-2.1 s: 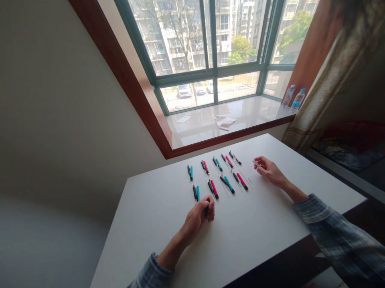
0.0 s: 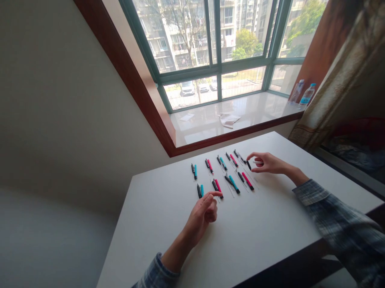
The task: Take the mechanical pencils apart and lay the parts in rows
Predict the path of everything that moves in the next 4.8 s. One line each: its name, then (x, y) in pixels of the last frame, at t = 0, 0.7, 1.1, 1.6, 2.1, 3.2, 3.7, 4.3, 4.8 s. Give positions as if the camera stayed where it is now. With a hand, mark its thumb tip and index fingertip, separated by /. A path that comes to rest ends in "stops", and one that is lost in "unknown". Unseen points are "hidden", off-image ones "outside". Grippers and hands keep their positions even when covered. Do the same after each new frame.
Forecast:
white pencil barrel with black end: (257, 162) (257, 165) (257, 165) (257, 160) (221, 208) (231, 205) (261, 164) (261, 164) (257, 163)
left hand: (213, 193)/(221, 196) (212, 191)/(221, 194) (212, 191)/(221, 194) (209, 189)/(220, 189) (207, 188)/(222, 188) (201, 188)/(223, 186) (205, 190)/(229, 193) (205, 190)/(230, 194) (208, 193)/(229, 195)
right hand: (251, 171)/(248, 162) (251, 173)/(247, 166) (251, 174)/(247, 166) (247, 164)/(247, 161) (214, 209)/(213, 208) (222, 209)/(219, 210) (255, 165)/(254, 167) (255, 166)/(255, 166) (251, 164)/(251, 166)

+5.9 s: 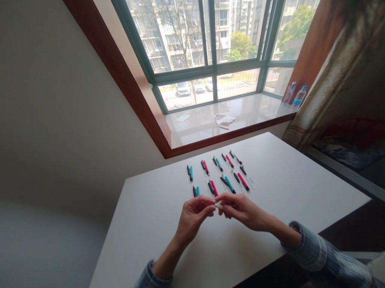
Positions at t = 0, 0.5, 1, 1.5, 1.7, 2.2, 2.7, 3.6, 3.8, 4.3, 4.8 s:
white pencil barrel with black end: (221, 206) (218, 194) (218, 194) (221, 200) (223, 200) (254, 167) (251, 173) (252, 177) stops
left hand: (217, 206)/(216, 202) (209, 199)/(208, 196) (211, 201)/(209, 197) (213, 201)/(211, 199) (213, 201)/(211, 199) (213, 202)/(210, 201) (215, 202)/(212, 203) (217, 203)/(214, 205) (217, 203)/(214, 205) (221, 209)/(219, 211) (221, 210)/(218, 210)
right hand: (222, 208)/(213, 206) (226, 198)/(225, 194) (223, 195)/(223, 188) (234, 203)/(232, 204) (235, 202)/(234, 206) (260, 170)/(260, 170) (258, 178)/(259, 178) (255, 181)/(255, 180) (256, 177)/(256, 178) (220, 216)/(219, 215) (220, 207)/(220, 205)

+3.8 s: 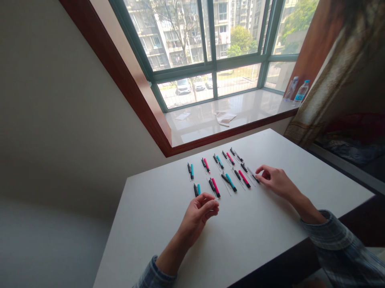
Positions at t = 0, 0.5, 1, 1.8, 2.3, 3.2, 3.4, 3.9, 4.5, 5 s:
left hand: (217, 201)/(214, 203) (222, 207)/(219, 208) (222, 208)/(218, 208) (222, 207)/(220, 206) (221, 205)/(220, 206) stops
right hand: (256, 175)/(257, 175) (221, 214)/(219, 213) (220, 206)/(220, 203) (243, 163)/(245, 163) (242, 160)/(243, 161) (248, 158)/(245, 157) (249, 159)/(246, 159) (249, 157)/(246, 156) (248, 159)/(247, 160) (241, 162)/(241, 164)

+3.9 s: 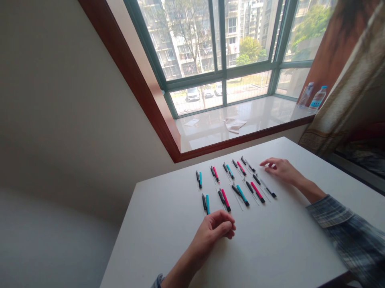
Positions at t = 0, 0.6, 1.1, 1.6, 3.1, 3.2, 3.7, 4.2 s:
left hand: (235, 222)/(235, 226) (235, 222)/(235, 225) (234, 222)/(235, 225) (237, 228)/(236, 229) (191, 172)/(192, 170) (191, 172)/(192, 170) (193, 172)/(194, 173) (189, 158)/(192, 158)
right hand: (265, 168)/(261, 166) (264, 169)/(262, 171) (257, 173)/(256, 175) (257, 170)/(259, 172) (196, 159)/(199, 161) (196, 164)/(199, 165) (197, 171)/(199, 171) (187, 160)/(188, 159)

